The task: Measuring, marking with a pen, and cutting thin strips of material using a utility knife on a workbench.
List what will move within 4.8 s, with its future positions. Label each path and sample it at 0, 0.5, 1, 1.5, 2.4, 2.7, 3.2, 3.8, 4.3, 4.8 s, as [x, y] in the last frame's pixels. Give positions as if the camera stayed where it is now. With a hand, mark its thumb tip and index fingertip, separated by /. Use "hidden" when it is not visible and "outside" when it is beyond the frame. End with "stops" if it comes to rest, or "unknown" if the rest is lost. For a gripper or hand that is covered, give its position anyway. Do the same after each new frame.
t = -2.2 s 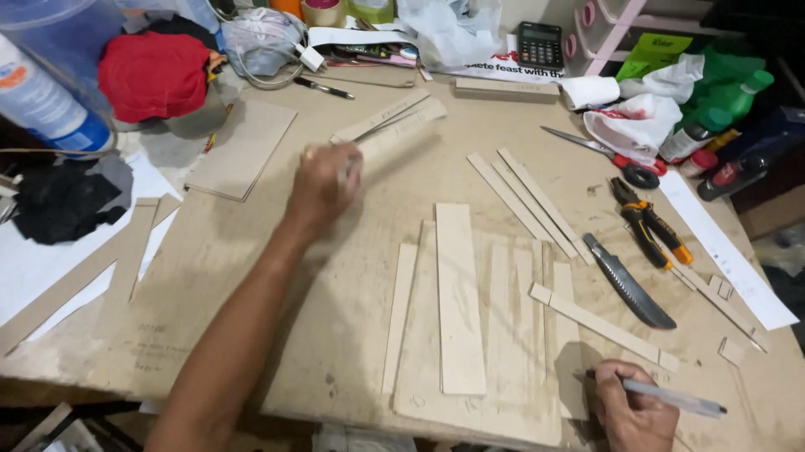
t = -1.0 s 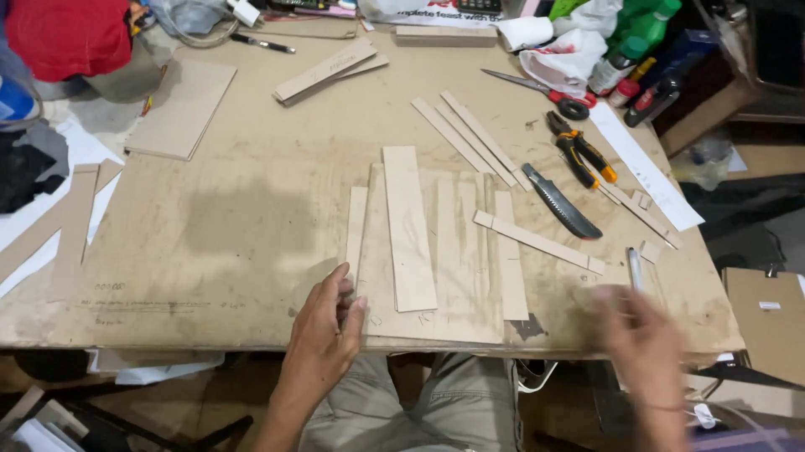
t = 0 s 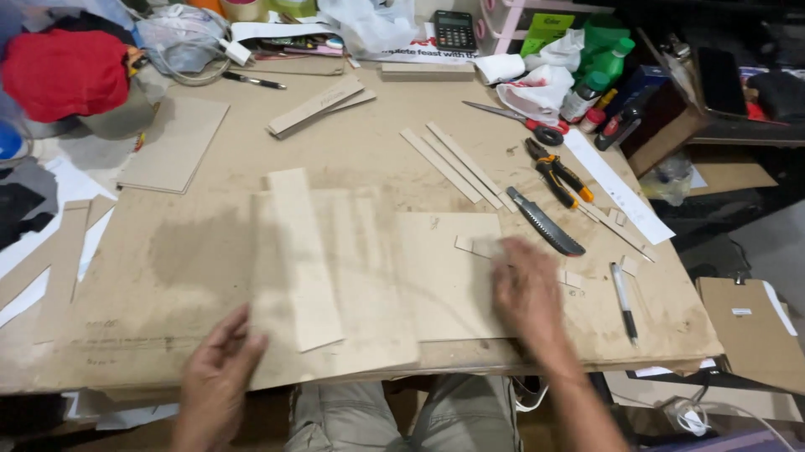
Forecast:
narrow cardboard strip with pen marks: [503, 257] [550, 259] [554, 260] [567, 267] stops
large stained cardboard board: [333, 284] [215, 290] [231, 273] stops
wide plain cardboard strip: [304, 259] [186, 272] [193, 270] stops
thick pad of pink forms: hidden hidden hidden hidden [681, 313] [690, 311] outside [625, 389] [558, 363] [491, 348]
left hand: [260, 341]/[244, 311] [151, 358]/[137, 331] [211, 347]/[189, 326] [359, 314]/[364, 308] [298, 337]/[298, 320] [369, 305]/[368, 326] [400, 309]/[406, 296] [580, 382]/[567, 326] [484, 376]/[501, 298] [414, 357]/[406, 336]
right hand: [499, 273]/[496, 249] [559, 274]/[558, 260] [564, 278]/[560, 261] [591, 288]/[603, 273] [688, 357]/[689, 357] [681, 333]/[683, 342] outside [611, 338]/[607, 331] [724, 352]/[596, 281] [552, 351]/[550, 328]

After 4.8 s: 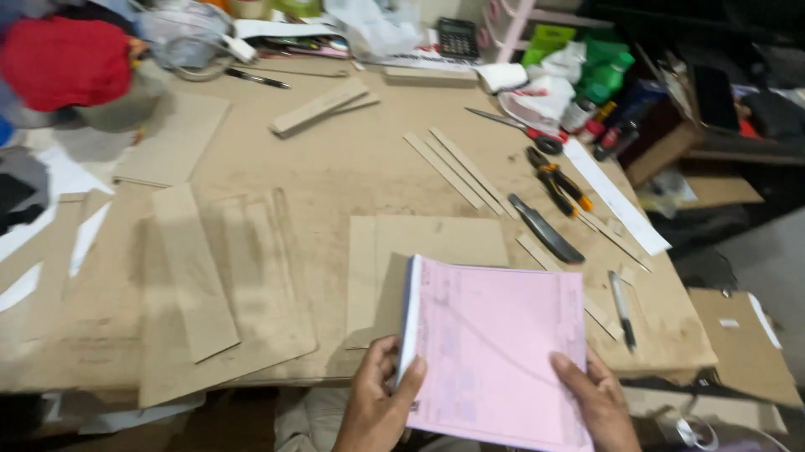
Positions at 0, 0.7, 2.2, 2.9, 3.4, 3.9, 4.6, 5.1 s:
gray pen with black grip: [621, 310] [621, 310] [621, 310] [621, 310] [621, 310] [621, 310] [617, 291] [636, 319]
narrow cardboard strip with pen marks: [543, 257] [543, 257] [543, 257] [570, 281] [546, 271] [460, 384] [310, 237] [375, 235]
thick pad of pink forms: [497, 352] [469, 274] [458, 276] [450, 278] [457, 274] stops
left hand: [420, 359]/[410, 337] [366, 280]/[363, 264] [362, 283]/[365, 265] [386, 300]/[386, 259] [395, 300]/[395, 255] [446, 344]/[452, 321] [344, 253]/[345, 245] [384, 258]/[378, 241]
right hand: [556, 356]/[553, 333] [522, 278]/[522, 267] [512, 277]/[525, 269] [601, 277]/[602, 268] [558, 310]/[553, 293] unknown

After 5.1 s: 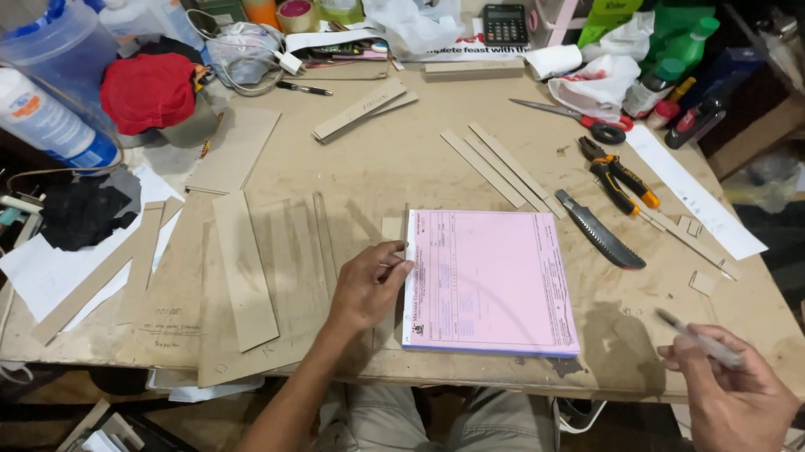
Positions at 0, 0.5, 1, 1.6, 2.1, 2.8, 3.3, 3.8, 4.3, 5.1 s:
gray pen with black grip: [702, 340] [683, 346] [668, 341] [662, 349] [668, 362] [641, 352] [587, 293] [572, 291] [475, 274] [426, 261]
narrow cardboard strip with pen marks: [405, 239] [389, 202] [376, 213] [329, 227] [373, 223] [394, 232] [405, 240] [405, 242] [406, 243] [403, 234]
left hand: [410, 262]/[407, 244] [389, 242]/[390, 253] [381, 248]/[384, 263] [367, 258]/[366, 259] [401, 261]/[400, 256] [404, 272]/[407, 263] stops
right hand: [688, 330]/[680, 338] [679, 331]/[669, 335] [663, 330]/[655, 340] [656, 339]/[648, 348] [670, 356]/[663, 355] [644, 376]/[650, 334] [570, 287]/[577, 288] [553, 289]/[558, 295] [482, 287]/[473, 278] [441, 268]/[431, 266]

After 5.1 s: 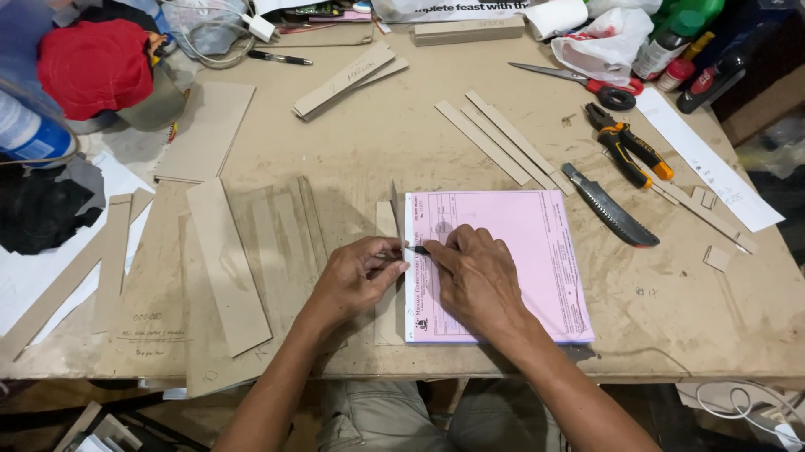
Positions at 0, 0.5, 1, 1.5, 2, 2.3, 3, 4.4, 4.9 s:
gray pen with black grip: [425, 251] [424, 253] [424, 250] [424, 263] [631, 246] [671, 285] stops
narrow cardboard strip with pen marks: [399, 222] [396, 219] [397, 219] [395, 222] [316, 214] [483, 267] [563, 293] hidden outside
thick pad of pink forms: [494, 266] [494, 266] [494, 266] [494, 266] [494, 266] [494, 266] [488, 269] hidden outside
left hand: [404, 264]/[404, 246] [404, 266]/[404, 250] [406, 264]/[404, 254] [405, 264]/[404, 252] [379, 277]/[395, 262] [435, 327]/[420, 345] [417, 269]/[385, 245] [498, 432]/[512, 387] [431, 413]/[446, 364]
right hand: [442, 258]/[431, 255] [445, 263]/[430, 258] [445, 259]/[430, 255] [443, 273]/[430, 267] [639, 267]/[634, 241] [550, 300]/[550, 293] [569, 310]/[571, 288] unknown

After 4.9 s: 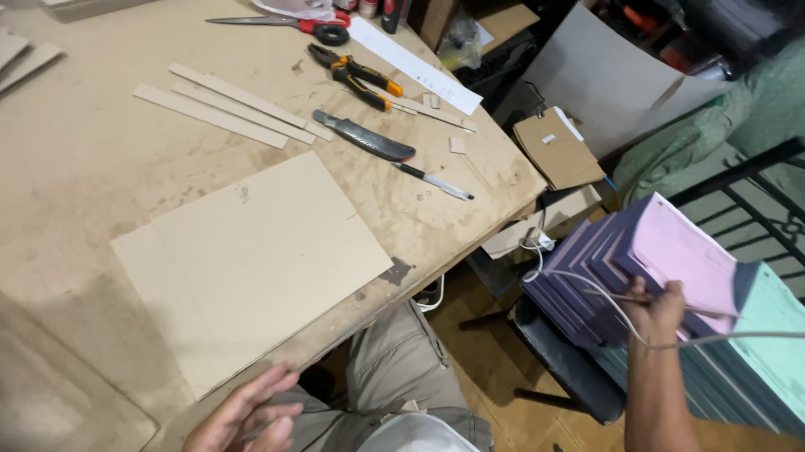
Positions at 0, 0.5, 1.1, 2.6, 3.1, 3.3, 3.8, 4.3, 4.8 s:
gray pen with black grip: [434, 181] [434, 181] [434, 181] [418, 165] [378, 301] [346, 333] [331, 343] stops
narrow cardboard strip with pen marks: [667, 305] [515, 357] [396, 337] [300, 289] [305, 282] stops
left hand: [289, 422]/[285, 365] [336, 413]/[330, 366] [318, 382]/[311, 358] [237, 341]/[243, 347] [244, 343]/[248, 329] stops
right hand: [673, 280]/[660, 283] [512, 361]/[517, 339] [370, 345]/[347, 314] [421, 178]/[410, 149] [346, 319]/[332, 302] [316, 331]/[306, 323] [295, 343]/[284, 327] stops

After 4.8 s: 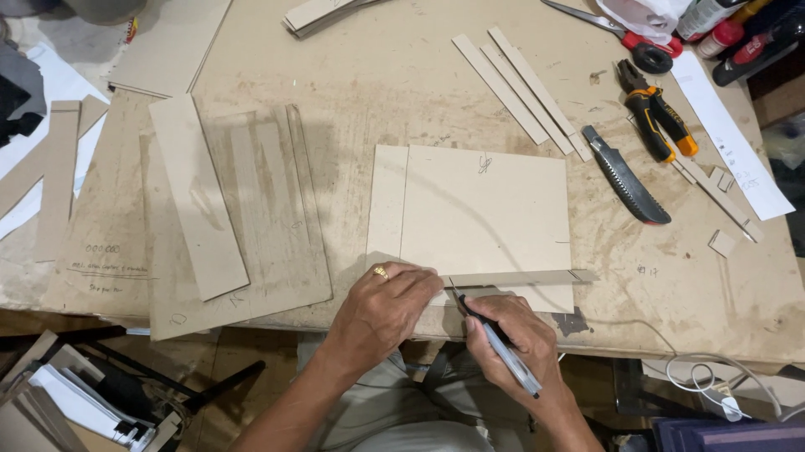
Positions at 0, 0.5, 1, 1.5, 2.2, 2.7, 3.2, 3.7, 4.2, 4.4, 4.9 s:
gray pen with black grip: [499, 345] [682, 291] [708, 270] stops
narrow cardboard strip with pen marks: [516, 277] [507, 285] [474, 286] [543, 251] [553, 254] [589, 261] [556, 291] [532, 319] [535, 270] [548, 278] [548, 262]
large stained cardboard board: [237, 222] [237, 222] [237, 222] [232, 219] [309, 203] [492, 228] [485, 225] stops
wide plain cardboard strip: [197, 196] [197, 196] [197, 196] [193, 197] [266, 173] [464, 199] [467, 198] [463, 200] [445, 197] [450, 196] [453, 196]
left hand: [432, 289]/[442, 282] [432, 290]/[440, 287] [431, 307]/[429, 303] [209, 244]/[95, 212] [267, 245]/[191, 199] [424, 251]/[404, 208] [435, 280]/[422, 228] [446, 283]/[420, 228] [427, 273]/[407, 219] [429, 275]/[428, 237] [457, 299]/[461, 276]
right hand: [471, 322]/[467, 306] [667, 273]/[669, 245] [513, 316]/[495, 273] [549, 270]/[554, 240] [557, 271]/[562, 240] [587, 266]/[599, 240] [526, 294]/[541, 253] [493, 298]/[495, 263] [530, 281]/[525, 251] [514, 281]/[507, 259] [506, 268]/[497, 253]

